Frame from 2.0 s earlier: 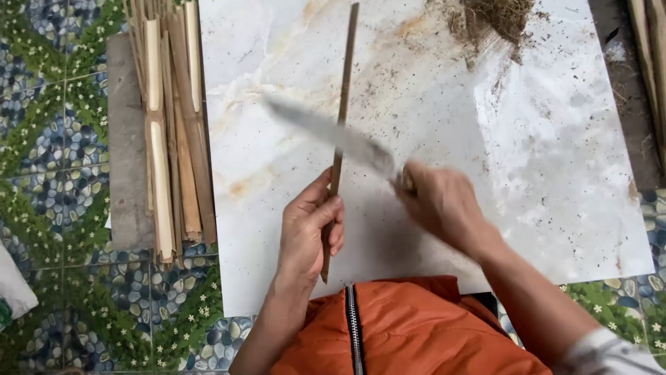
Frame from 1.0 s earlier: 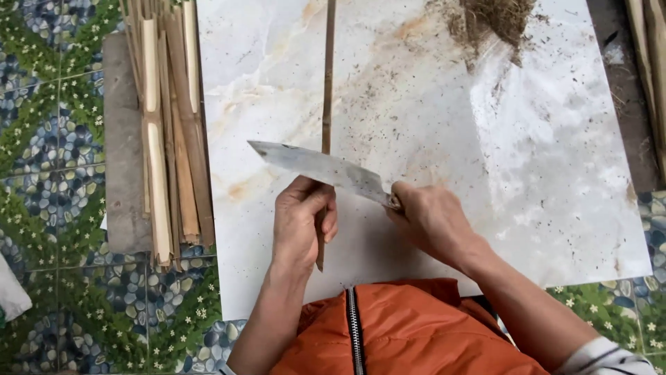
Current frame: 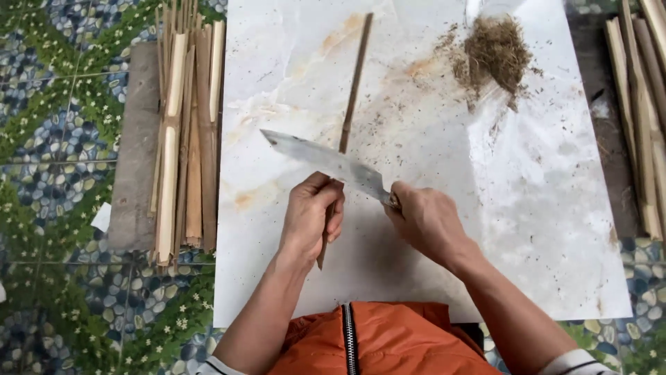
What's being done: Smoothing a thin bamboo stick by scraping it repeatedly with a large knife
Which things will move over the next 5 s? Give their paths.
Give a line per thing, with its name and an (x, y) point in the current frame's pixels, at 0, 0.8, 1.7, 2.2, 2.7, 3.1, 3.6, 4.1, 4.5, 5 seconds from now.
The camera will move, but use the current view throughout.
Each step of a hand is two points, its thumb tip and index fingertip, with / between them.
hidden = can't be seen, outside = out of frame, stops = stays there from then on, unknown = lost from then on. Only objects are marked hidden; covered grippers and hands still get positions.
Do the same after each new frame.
thin bamboo stick: (343, 142) (334, 76) (323, 100) (340, 105) (353, 102) (357, 108) (358, 104) (339, 92) (245, 87) (292, 132)
large steel knife: (339, 167) (336, 106) (336, 128) (362, 101) (374, 74) (376, 75) (380, 71) (403, 49) (376, 74) (459, 36)
left hand: (341, 187)/(349, 184) (328, 127)/(339, 110) (322, 136)/(334, 141) (330, 139)/(341, 118) (347, 140)/(358, 121) (349, 143)/(358, 120) (347, 143)/(359, 120) (336, 134)/(349, 124) (302, 122)/(306, 122) (327, 138)/(333, 117)
right hand: (396, 209)/(406, 214) (389, 145)/(396, 156) (394, 144)/(405, 152) (398, 130)/(403, 144) (415, 123)/(423, 129) (419, 118)/(420, 130) (421, 119)/(428, 129) (392, 114)/(402, 127) (371, 133)/(368, 137) (423, 112)/(430, 121)

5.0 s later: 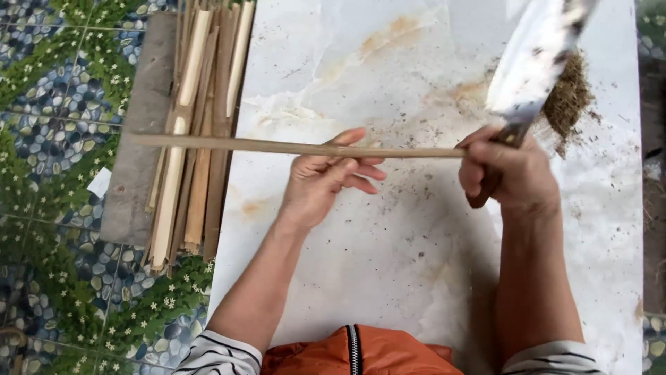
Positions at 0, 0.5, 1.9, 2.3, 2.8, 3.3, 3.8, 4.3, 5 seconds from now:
thin bamboo stick: (317, 149) (408, 214) (424, 170) (363, 133) (369, 127) (369, 129) (377, 131) (394, 135) (391, 144)
large steel knife: (534, 73) (574, 97) (505, 93) (367, 174) (368, 157) (364, 166) (372, 132) (399, 107) (407, 131)
left hand: (356, 164)/(367, 141) (401, 232)/(420, 198) (402, 210)/(423, 193) (354, 154)/(369, 137) (354, 153)/(371, 169) (360, 157)/(377, 146) (364, 166)/(378, 149) (375, 175)/(388, 152) (374, 176)/(389, 157)
right hand: (470, 150)/(476, 162) (516, 121)/(506, 120) (465, 124)/(457, 131) (420, 186)/(420, 190) (419, 174)/(424, 176) (411, 182)/(412, 185) (420, 160)/(425, 167) (443, 140)/(448, 150) (449, 157)/(450, 162)

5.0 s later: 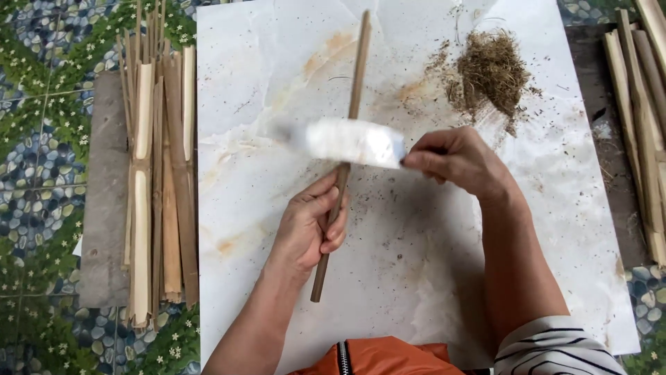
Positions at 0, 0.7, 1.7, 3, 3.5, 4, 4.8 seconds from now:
thin bamboo stick: (347, 158) (353, 164) (349, 168) (355, 173) (333, 165) (343, 171) (324, 219)
large steel knife: (358, 143) (376, 118) (369, 162) (481, 66) (353, 154) (381, 100) (343, 181)
left hand: (337, 192)/(348, 171) (342, 196)/(354, 178) (336, 195)/(351, 180) (343, 196)/(357, 176) (326, 187)/(334, 166) (334, 192)/(349, 170) (322, 223)/(333, 201)
right hand: (402, 160)/(405, 164) (423, 145)/(422, 154) (418, 170)/(422, 177) (419, 128)/(428, 133) (397, 181)/(408, 180) (413, 141)/(415, 142) (382, 218)/(397, 220)

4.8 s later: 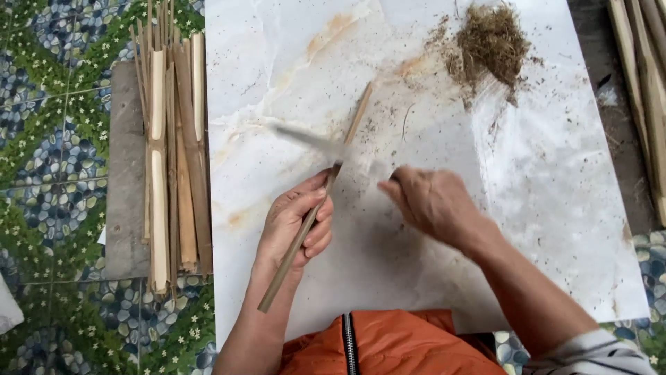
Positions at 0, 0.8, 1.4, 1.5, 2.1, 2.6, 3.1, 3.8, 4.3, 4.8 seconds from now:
thin bamboo stick: (327, 189) (331, 196) (336, 198) (335, 200) (338, 203) (335, 196) (333, 196) (338, 194) (340, 199) (341, 203)
large steel knife: (346, 154) (345, 173) (357, 163) (368, 133) (366, 137) (357, 175) (359, 147) (359, 168) (365, 152) (379, 122)
left hand: (325, 191)/(335, 172) (330, 202)/(337, 180) (334, 204)/(340, 183) (333, 207)/(340, 184) (334, 210)/(342, 188) (328, 198)/(342, 185) (324, 196)/(342, 182) (328, 199)/(343, 185) (334, 207)/(347, 197) (340, 214)/(345, 195)
right hand: (384, 188)/(399, 192) (388, 204)/(405, 209) (400, 189)/(414, 199) (411, 160)/(419, 179) (411, 165)/(418, 178) (410, 206)/(420, 216) (408, 176)/(420, 194) (411, 204)/(427, 211) (414, 186)/(424, 197) (423, 148)/(426, 166)

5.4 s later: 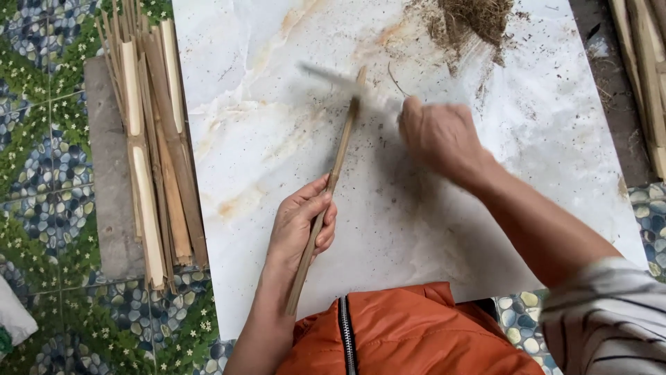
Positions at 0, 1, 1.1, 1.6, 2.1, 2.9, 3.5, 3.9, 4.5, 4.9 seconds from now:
thin bamboo stick: (331, 185) (330, 184) (327, 186) (323, 182) (326, 174) (331, 155) (339, 160) stops
large steel knife: (364, 93) (361, 104) (369, 85) (357, 110) (342, 169) (338, 161) (342, 184) (341, 179) (338, 187) (345, 148)
left hand: (330, 195)/(337, 175) (325, 190)/(337, 175) (324, 188)/(338, 175) (316, 182)/(335, 168) (322, 180)/(325, 187) (320, 191)/(335, 178) (330, 201)/(345, 197) (334, 198)/(345, 197) (340, 202)/(348, 202) (340, 201)/(341, 181)
right hand: (410, 116)/(414, 134) (411, 133)/(417, 144) (416, 113)/(419, 127) (407, 141)/(415, 152) (398, 192)/(415, 200) (390, 189)/(403, 188) (396, 215)/(406, 216) (394, 206)/(403, 211) (390, 214)/(407, 215) (398, 177)/(407, 186)

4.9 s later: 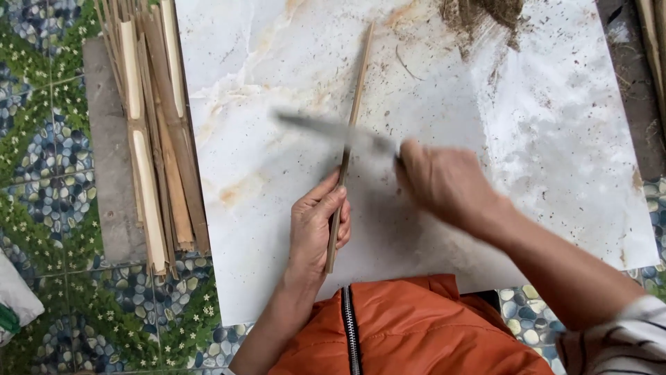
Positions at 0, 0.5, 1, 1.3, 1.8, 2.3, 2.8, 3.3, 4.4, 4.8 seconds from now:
thin bamboo stick: (348, 147) (347, 149) (349, 150) (348, 146) (347, 144) (345, 147) (347, 150) (332, 140) (358, 155) (353, 147)
large steel knife: (350, 134) (352, 104) (360, 104) (340, 185) (345, 171) (352, 128) (368, 86) (336, 143) (362, 91) (352, 143)
left hand: (344, 190)/(345, 169) (341, 188)/(345, 168) (338, 189)/(350, 170) (335, 185)/(352, 183) (333, 187)/(349, 183) (331, 185)/(345, 167) (334, 188)/(348, 169) (318, 175)/(336, 161) (341, 189)/(361, 173) (341, 182)/(353, 179)
right hand: (403, 165)/(413, 175) (402, 140)/(412, 147) (410, 140)/(414, 147) (400, 216)/(410, 221) (403, 206)/(416, 210) (404, 164)/(417, 171) (417, 119)/(421, 132) (395, 165)/(404, 176) (410, 128)/(416, 135) (409, 172)/(419, 176)

